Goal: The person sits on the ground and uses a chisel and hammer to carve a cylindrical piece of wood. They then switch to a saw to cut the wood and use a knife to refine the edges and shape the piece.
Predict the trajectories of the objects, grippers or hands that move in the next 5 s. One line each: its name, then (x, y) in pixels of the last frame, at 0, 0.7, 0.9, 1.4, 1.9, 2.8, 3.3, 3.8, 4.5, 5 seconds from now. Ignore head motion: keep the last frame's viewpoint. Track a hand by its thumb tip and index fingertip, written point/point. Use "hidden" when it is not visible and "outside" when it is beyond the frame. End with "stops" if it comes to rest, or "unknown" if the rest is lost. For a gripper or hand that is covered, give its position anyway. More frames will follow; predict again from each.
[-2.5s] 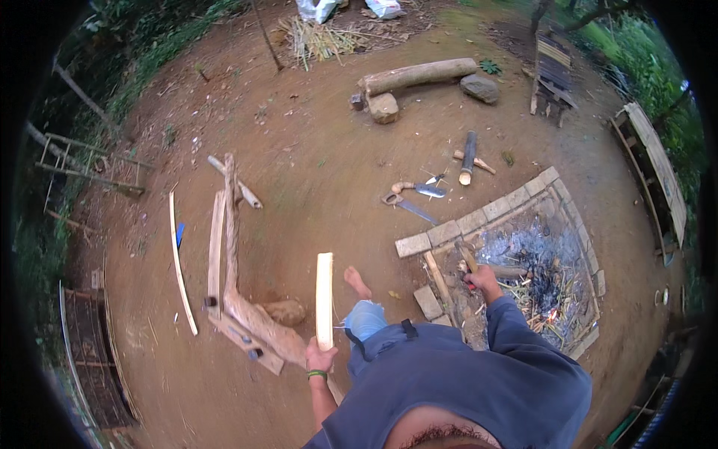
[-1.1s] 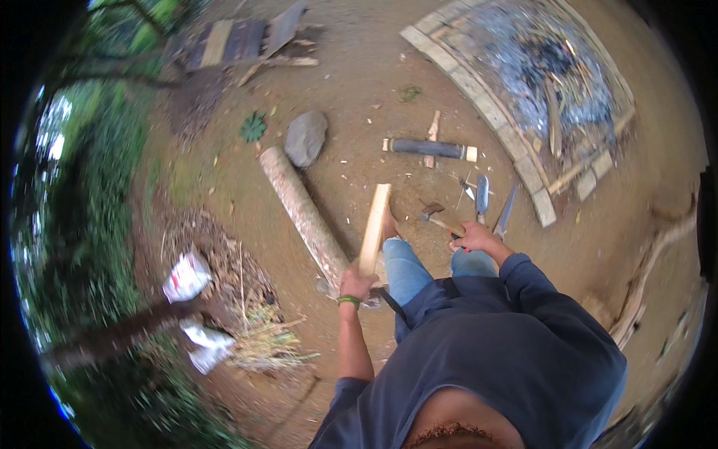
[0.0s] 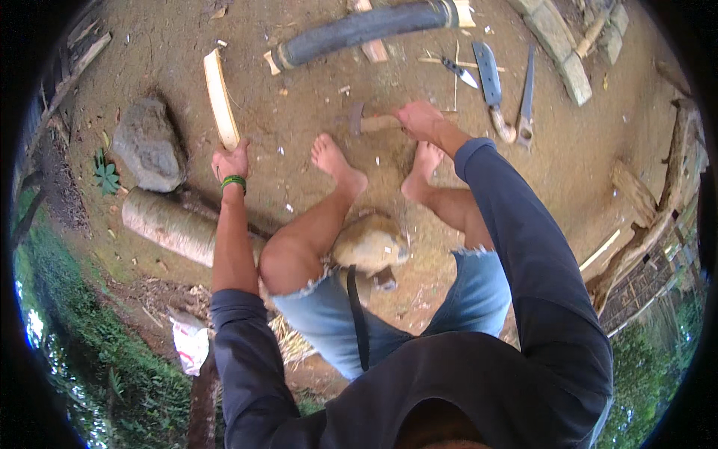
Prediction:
pale flat bamboo strip: (221, 101) (240, 45) (248, 53) stops
wooden-handled hatchet: (381, 122) (383, 101) (409, 122) stops
red and black handled chisel: hidden (368, 100) (382, 96) (376, 99) (396, 101) (431, 152) (434, 154) (442, 154) (471, 143) (463, 140)
dark bamboo tube with bound ends: (368, 27) (368, 27) (368, 27) (383, 24) (371, 33) (350, 67) (350, 69) (342, 52) (325, 81) (334, 86)
left hand: (245, 140)/(231, 146) (243, 95)/(222, 84) (280, 71)/(263, 41) (334, 54)/(327, 19) (344, 82)/(324, 50) (335, 106)/(315, 83) (332, 108)/(311, 81) (326, 91)/(300, 67) (345, 63)/(330, 82) (341, 102)/(325, 74)
right hand: (410, 126)/(403, 118) (400, 98)/(391, 90) (422, 113)/(413, 100) (404, 117)/(394, 109) (412, 96)/(409, 90) (448, 162)/(447, 149) (449, 164)/(449, 154) (452, 161)/(456, 151) (488, 161)/(484, 140) (489, 163)/(486, 138)

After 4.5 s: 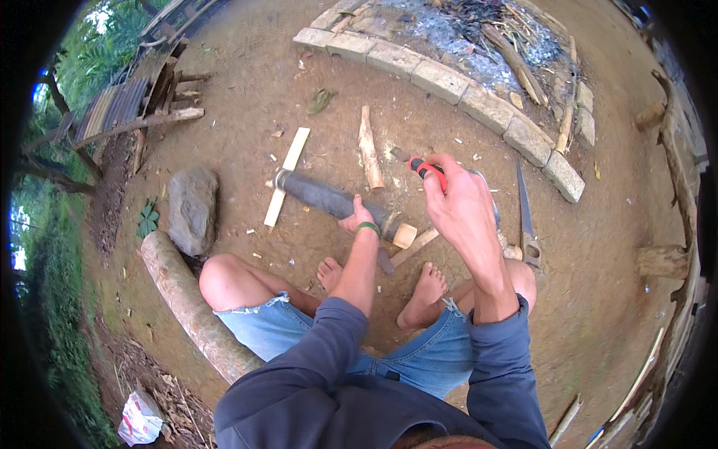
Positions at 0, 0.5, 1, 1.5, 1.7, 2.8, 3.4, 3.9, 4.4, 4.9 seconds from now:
red and black handled chisel: (417, 165) (410, 165) (412, 161) (410, 174) (412, 200) (409, 226) (412, 228) (410, 223) (416, 224) (411, 210)
dark bamboo tube with bound ends: (340, 204) (346, 208) (349, 208) (355, 221) (353, 224) (356, 223) (357, 221) (357, 220) (358, 223) (352, 225)
left hand: (358, 193)/(347, 215) (352, 230)/(341, 201) (342, 213)/(342, 194) (346, 222)/(343, 211) (352, 222)/(347, 209) (364, 235)/(349, 207) unknown
right hand: (435, 174)/(433, 169) (435, 175)/(434, 166) (440, 169)/(438, 162) (437, 174)/(432, 165) (427, 194)/(427, 188) (415, 238)/(419, 226) (413, 240)/(421, 233) (411, 237)/(419, 233) (417, 233)/(426, 230) (413, 212)/(425, 214)

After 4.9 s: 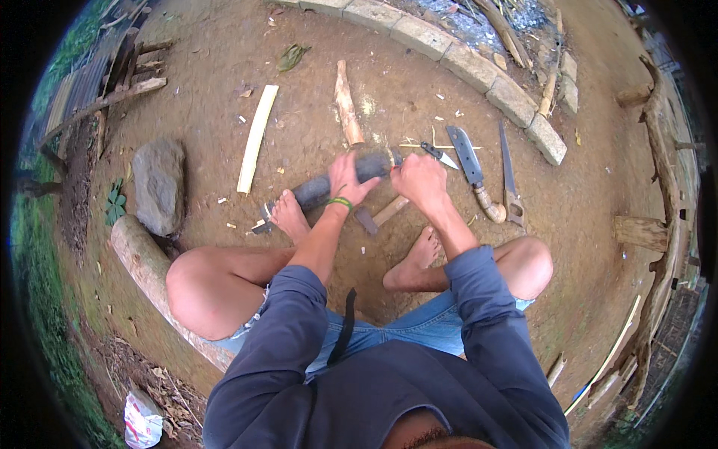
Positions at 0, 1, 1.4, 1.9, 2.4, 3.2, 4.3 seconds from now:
wooden-handled hatchet: (390, 210) (398, 213) (421, 204) (435, 138) (414, 136) (507, 113) (428, 161)
red and black handled chisel: (396, 166) (381, 123) (384, 123) (387, 125) (379, 121) (381, 137) (395, 138)
left hand: (376, 180)/(354, 151) (401, 121)/(393, 128) (404, 123)/(393, 130) (407, 126)/(394, 134) (401, 121)/(390, 130) (402, 140)/(390, 144) (410, 142)/(403, 144)
right hand: (398, 168)/(410, 169) (398, 215)/(395, 204) (423, 215)/(426, 208) (433, 159)/(441, 145) (417, 161)/(427, 154) (464, 143)/(491, 113) (428, 181)/(436, 176)

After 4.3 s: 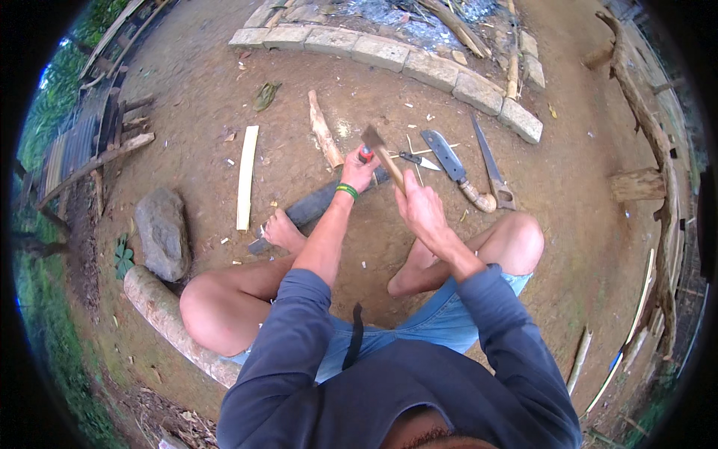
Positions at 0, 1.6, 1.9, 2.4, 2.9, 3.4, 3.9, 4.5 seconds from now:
wooden-handled hatchet: (390, 166) (395, 185) (423, 139) (412, 190) (392, 172) (399, 159) (409, 164) (417, 163)
red and black handled chisel: (366, 155) (372, 170) (366, 163) (328, 170) (359, 176) (336, 172) (279, 167) (310, 181)
dark bamboo tube with bound ends: (321, 203) (321, 203) (321, 203) (321, 203) (316, 208) (321, 201) (332, 201) (338, 196)
left hand: (380, 155)/(374, 159) (387, 164)/(379, 167) (381, 159)/(373, 164) (352, 159)/(346, 168) (378, 171)/(369, 179) (360, 163)/(353, 170) (284, 148)/(280, 159) (331, 171)/(326, 182)
right hand: (399, 186)/(406, 179) (402, 209)/(411, 198) (410, 167)/(421, 161) (405, 204)/(415, 202) (384, 183)/(396, 177) (386, 170)/(399, 159) (398, 172)/(407, 162) (404, 169)/(412, 160)

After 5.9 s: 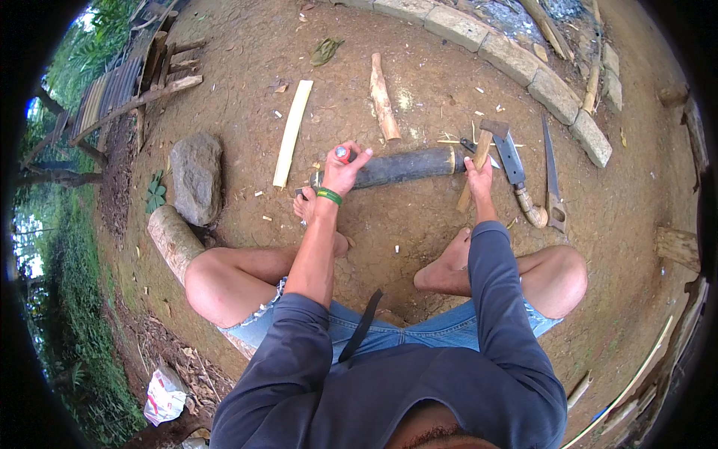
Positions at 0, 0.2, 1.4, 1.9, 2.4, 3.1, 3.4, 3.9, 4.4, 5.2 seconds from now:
wooden-handled hatchet: (480, 155) (482, 155) (482, 154) (437, 114) (378, 183) (376, 184) (404, 177) (443, 161) (466, 156) (472, 138)
red and black handled chisel: (343, 155) (347, 156) (350, 164) (359, 161) (365, 167) (381, 163) (373, 166) (342, 158) (340, 155) (357, 144)
left hand: (371, 151)/(361, 160) (374, 153)/(363, 162) (376, 160)/(365, 169) (383, 159)/(369, 168) (386, 164)/(376, 170) (391, 168)/(384, 172) (386, 165)/(374, 171) (368, 157)/(356, 163) (363, 151)/(353, 161) (382, 143)/(370, 151)
right hand: (467, 156)/(477, 150) (467, 156)/(477, 150) (467, 157)/(477, 150) (430, 134)/(443, 122) (390, 205)/(395, 189) (398, 209)/(399, 192) (387, 198)/(396, 178) (438, 175)/(448, 168) (456, 166)/(469, 164) (469, 149)/(480, 144)

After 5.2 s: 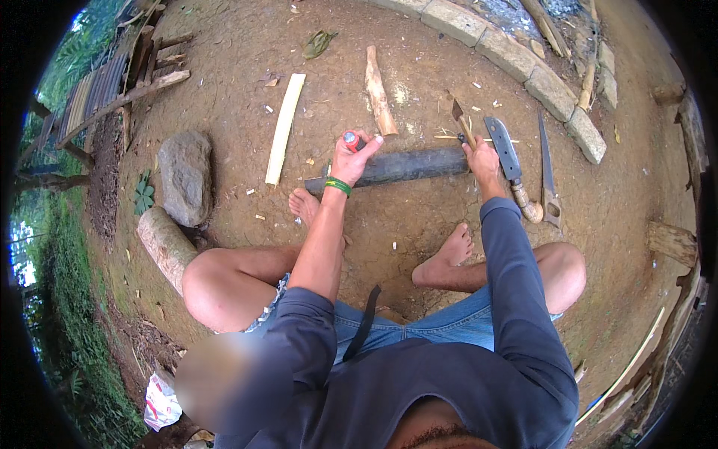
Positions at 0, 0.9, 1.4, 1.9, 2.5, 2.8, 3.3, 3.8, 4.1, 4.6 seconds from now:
wooden-handled hatchet: (468, 134) (470, 136) (469, 136) (467, 135) (477, 132) (454, 110) (448, 155) (438, 159) stops
red and black handled chisel: (355, 141) (362, 147) (366, 147) (368, 149) (374, 139) (378, 151) (371, 145) (376, 144) (372, 141) (368, 147)
left hand: (381, 140)/(368, 149) (386, 143)/(375, 152) (392, 146)/(380, 156) (391, 147)/(379, 156) (398, 141)/(385, 150) (398, 151)/(384, 159) (394, 144)/(381, 153) (398, 144)/(391, 152) (395, 139)/(382, 152) (390, 145)/(378, 155)
right hand: (464, 145)/(475, 139) (465, 146)/(476, 143) (466, 147)/(476, 144) (464, 147)/(476, 143) (474, 147)/(487, 142) (448, 127)/(460, 124) (436, 175)/(445, 163) (430, 180)/(439, 173) (435, 177)/(444, 169) (434, 177)/(443, 165)

